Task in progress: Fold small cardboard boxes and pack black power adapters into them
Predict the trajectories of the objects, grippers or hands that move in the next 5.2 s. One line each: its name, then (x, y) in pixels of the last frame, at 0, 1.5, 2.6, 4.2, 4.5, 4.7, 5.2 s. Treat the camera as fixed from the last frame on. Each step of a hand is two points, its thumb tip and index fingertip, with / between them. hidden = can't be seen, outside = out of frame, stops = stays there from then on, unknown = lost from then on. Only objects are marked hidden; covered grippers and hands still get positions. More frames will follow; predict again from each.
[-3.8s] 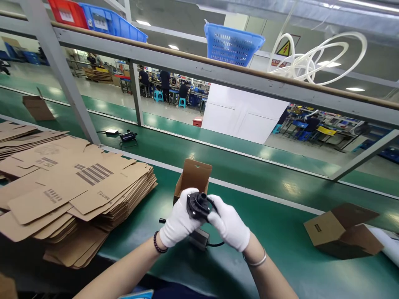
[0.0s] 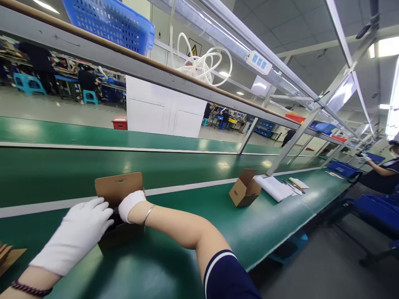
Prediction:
black power adapter unit with cable: (116, 218) (96, 232) (79, 245) (129, 169) stops
small open cardboard box: (121, 219) (105, 221) (73, 245) hidden hidden hidden hidden
foldable cardboard box printed DC 56: hidden hidden hidden hidden (115, 240) (137, 223) (133, 224)
left hand: (109, 214)/(107, 218) (103, 238)/(105, 243) (73, 280)/(65, 242) unknown

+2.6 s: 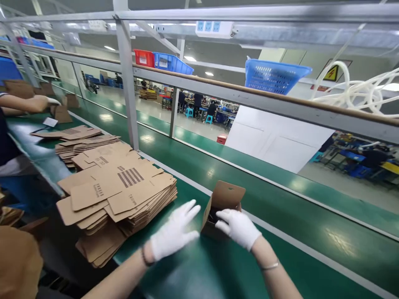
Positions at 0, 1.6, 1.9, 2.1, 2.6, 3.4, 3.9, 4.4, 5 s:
black power adapter unit with cable: (214, 216) (269, 187) stops
small open cardboard box: (221, 216) (195, 141) stops
foldable cardboard box printed DC 56: (122, 180) hidden (230, 231) (244, 231) (244, 230) (235, 218) (239, 218) (241, 221) (244, 221)
right hand: (219, 222)/(214, 217) (233, 208)/(238, 190) (264, 218)/(264, 191) (290, 231)/(264, 197) (279, 229)/(264, 219) (254, 222)/(248, 207) (257, 226)/(255, 210) (259, 228)/(253, 222) (264, 228)/(260, 219)

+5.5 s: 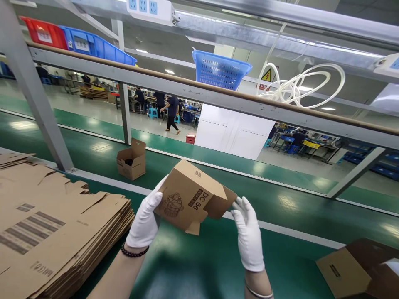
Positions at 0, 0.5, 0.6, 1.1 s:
right hand: (239, 209)/(244, 197) (230, 211)/(235, 204) (229, 213)/(233, 204) (229, 217)/(230, 209)

